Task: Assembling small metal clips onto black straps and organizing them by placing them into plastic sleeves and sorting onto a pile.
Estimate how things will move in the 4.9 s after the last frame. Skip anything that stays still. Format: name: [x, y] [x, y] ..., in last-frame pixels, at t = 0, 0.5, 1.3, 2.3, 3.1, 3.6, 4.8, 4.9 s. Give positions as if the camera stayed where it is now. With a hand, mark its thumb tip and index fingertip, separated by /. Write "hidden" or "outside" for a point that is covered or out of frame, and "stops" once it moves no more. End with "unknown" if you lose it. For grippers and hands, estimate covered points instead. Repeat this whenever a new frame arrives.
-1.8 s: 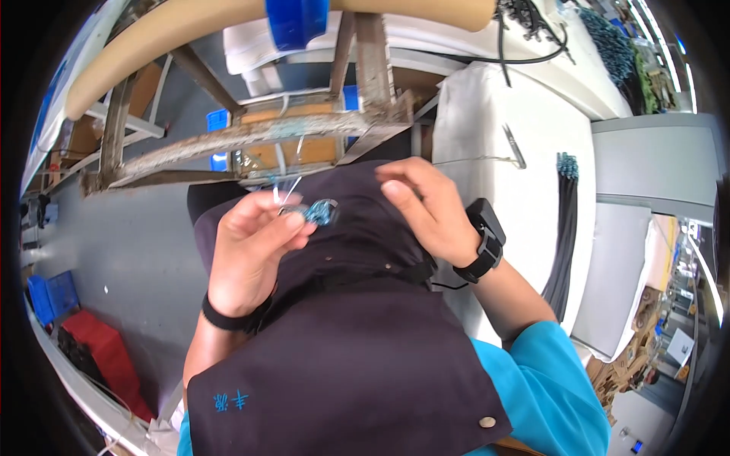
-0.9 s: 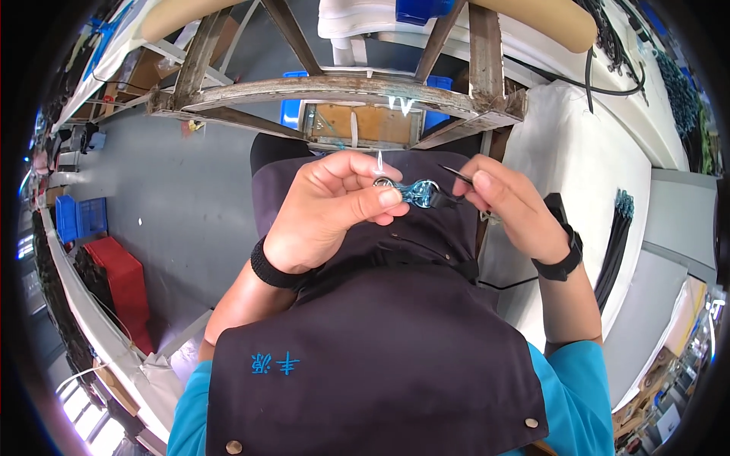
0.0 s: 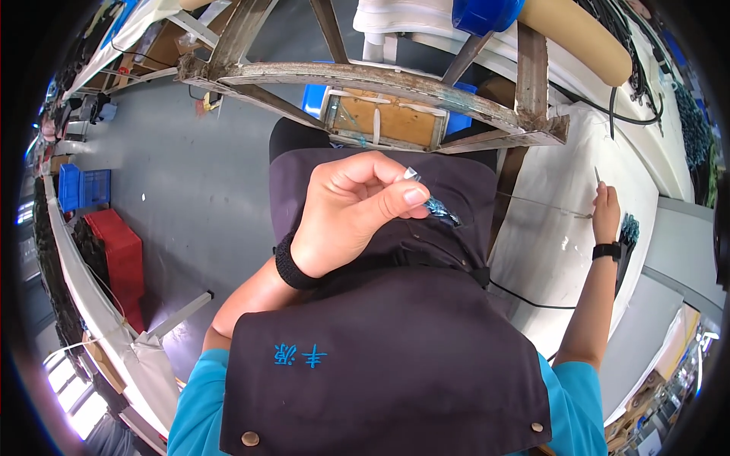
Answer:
black strap with metal clip: [443, 213] [454, 212] [456, 264] [640, 380] [625, 257] [622, 251] hidden hidden
metal thread snips: [598, 178] [596, 197] stops
left hand: [418, 199]/[416, 191] [431, 193]/[429, 196] [421, 277]/[433, 232] [379, 162]/[395, 155] [385, 168]/[390, 160] [391, 164]/[397, 157] unknown
right hand: [601, 184]/[597, 193] [451, 242]/[467, 184] [470, 237]/[452, 261] [691, 342]/[692, 336] [632, 247]/[638, 248] [620, 238]/[636, 241] [636, 127]/[632, 119] [633, 113]/[629, 104]

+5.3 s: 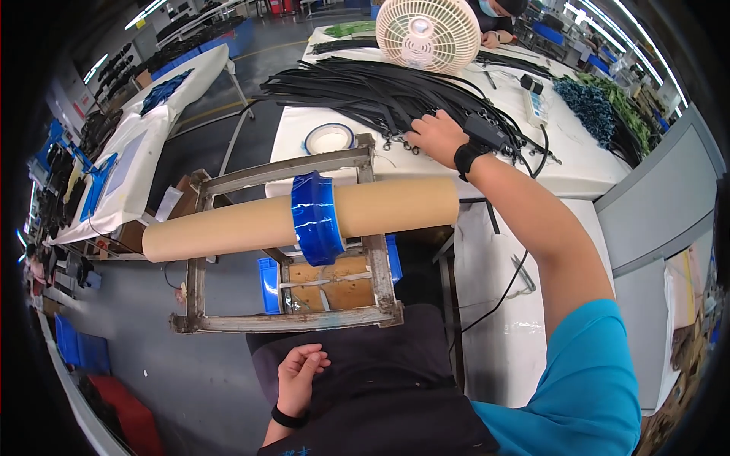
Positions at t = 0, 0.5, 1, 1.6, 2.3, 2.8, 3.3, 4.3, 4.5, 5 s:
black strap with metal clip: [401, 121] [478, 92] [440, 379] [339, 399] [458, 339] [447, 284] [447, 293] [348, 401] [346, 401] [358, 391]
roll of blue plastic film: [316, 219] [316, 219] [316, 219] [316, 219] [325, 217] [332, 199] [275, 213] hidden hidden hidden
left hand: [315, 355]/[318, 347] [317, 353]/[321, 345] [352, 402]/[363, 378] [323, 391]/[324, 384] [336, 288]/[307, 232] [339, 237]/[323, 183] [293, 247]/[259, 190] [331, 398]/[330, 387] [334, 396]/[334, 387] [340, 387]/[342, 379]
right hand: [426, 142]/[415, 141] [584, 62]/[566, 54] [487, 407]/[473, 401] [365, 394]/[360, 361] [500, 263]/[486, 250] [472, 204]/[469, 206] [480, 205]/[474, 203] [346, 410]/[344, 386] [350, 405]/[348, 394] [352, 400]/[355, 380]

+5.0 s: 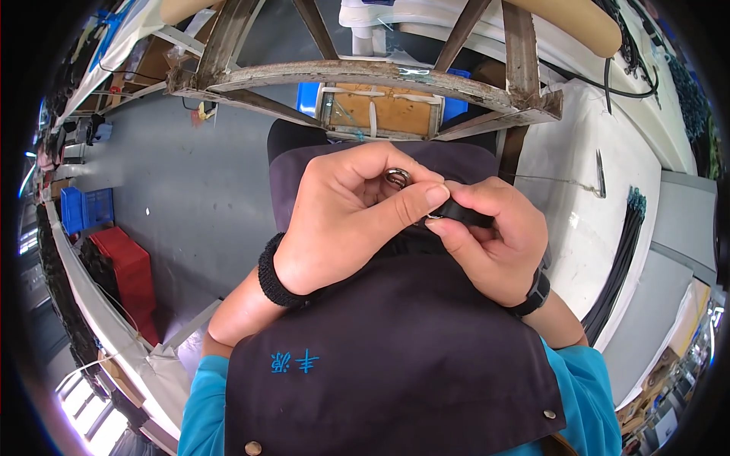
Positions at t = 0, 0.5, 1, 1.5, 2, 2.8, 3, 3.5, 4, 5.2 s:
black strap with metal clip: [454, 211] [486, 202] [501, 210] [494, 201] [409, 182] [399, 185] [410, 186] [402, 185] [405, 184] [413, 212]
left hand: [433, 196]/[435, 184] [351, 60]/[330, 56] [415, 62]/[386, 68] [367, 73]/[367, 75] [373, 197]/[375, 186] [376, 226]/[369, 202] [372, 226]/[365, 203] [375, 225]/[357, 196] [371, 223]/[368, 212] [381, 215]/[371, 210]
right hand: [430, 227]/[451, 193] [467, 220]/[484, 188] [482, 225]/[498, 195] [477, 218]/[490, 186] [401, 201]/[407, 166] [398, 204]/[401, 172] [404, 207]/[410, 173] [400, 203]/[400, 170] [401, 201]/[402, 171] [399, 220]/[394, 192]

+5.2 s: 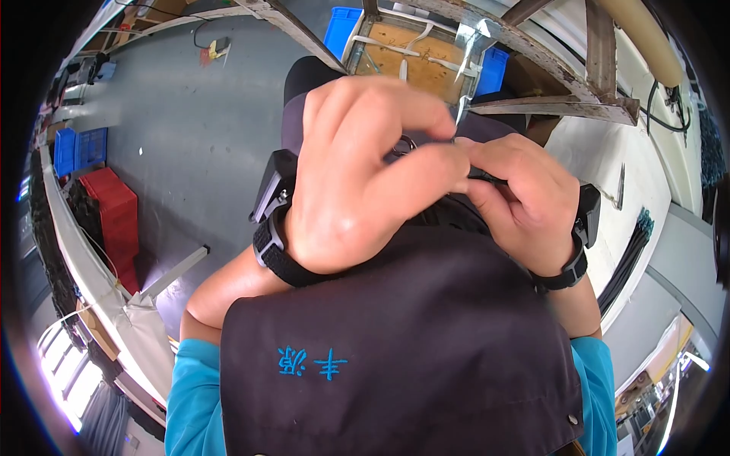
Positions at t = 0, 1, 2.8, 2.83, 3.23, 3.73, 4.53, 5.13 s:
black strap with metal clip: [481, 174] [480, 170] [494, 156] [496, 158] [492, 151] [493, 144] [500, 152] [492, 139]
left hand: [445, 171]/[445, 161] [465, 126]/[462, 116] [475, 124]/[482, 116] [476, 129]/[482, 118] [468, 131]/[475, 109] [467, 121]/[476, 111] [442, 92]/[467, 111] [457, 125]/[460, 123]
right hand: [459, 181]/[468, 147] [464, 188]/[483, 156] [498, 141]/[498, 162] [498, 141]/[495, 167] [480, 177]/[499, 129] [504, 140]/[509, 152] [496, 167]/[506, 138] [488, 162]/[498, 122]

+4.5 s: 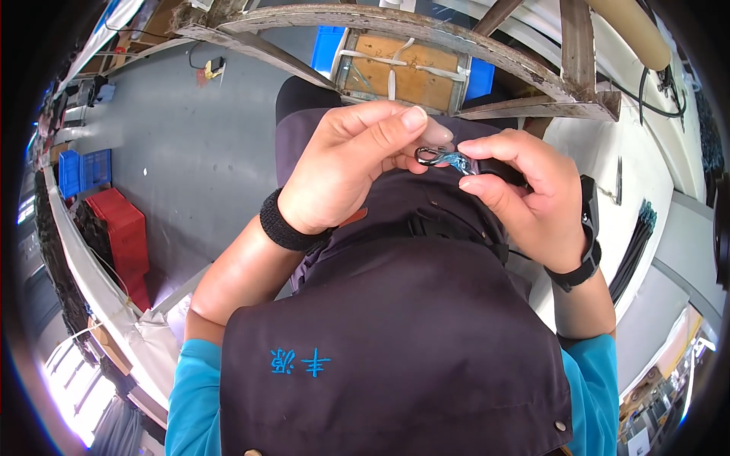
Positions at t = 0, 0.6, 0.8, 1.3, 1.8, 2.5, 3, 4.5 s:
black strap with metal clip: [468, 165] [460, 152] [467, 156] [453, 144] [436, 151] [447, 167] [439, 166] [478, 206]
metal thread snips: [618, 180] [618, 180] [618, 180] [618, 180] [618, 180] [537, 176] [433, 125] [619, 184]
left hand: [402, 112]/[433, 126] [423, 142]/[428, 138] [423, 154]/[427, 139] [424, 142]/[430, 126] [382, 133]/[378, 133] [405, 144]/[402, 131] [410, 149]/[406, 135] [438, 166]/[439, 172]
right hand: [466, 181]/[473, 150] [460, 176]/[463, 135] [463, 171]/[467, 134] [466, 137]/[461, 150] [579, 153]/[584, 145] [550, 174]/[525, 176] [449, 122]/[432, 139] [455, 214]/[470, 188]

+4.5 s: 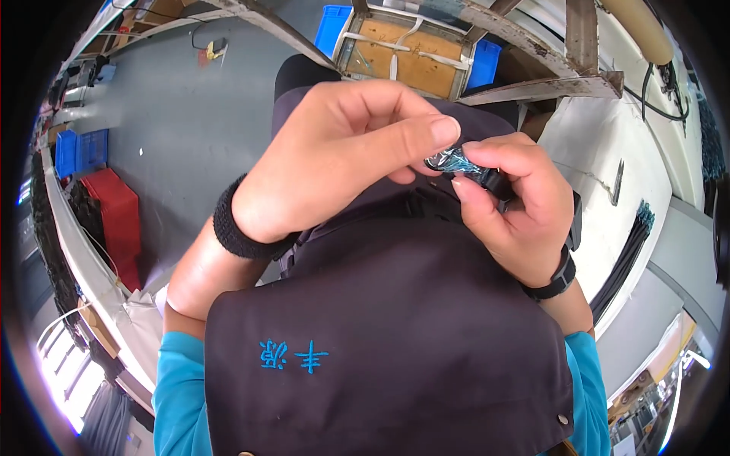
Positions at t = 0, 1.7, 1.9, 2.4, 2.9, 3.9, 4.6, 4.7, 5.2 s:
black strap with metal clip: [479, 173] [597, 215] [603, 321] [619, 349] [627, 269] [630, 245] [635, 237] [636, 233] hidden
left hand: [438, 126]/[440, 138] outside [220, 400]/[256, 414] [258, 426]/[292, 440] outside unknown
right hand: [455, 183]/[471, 154] [588, 231]/[594, 195] [675, 315]/[677, 293] [672, 305]/[673, 304] [655, 238]/[652, 241] [649, 223]/[648, 232] [643, 234]/[645, 234] stops

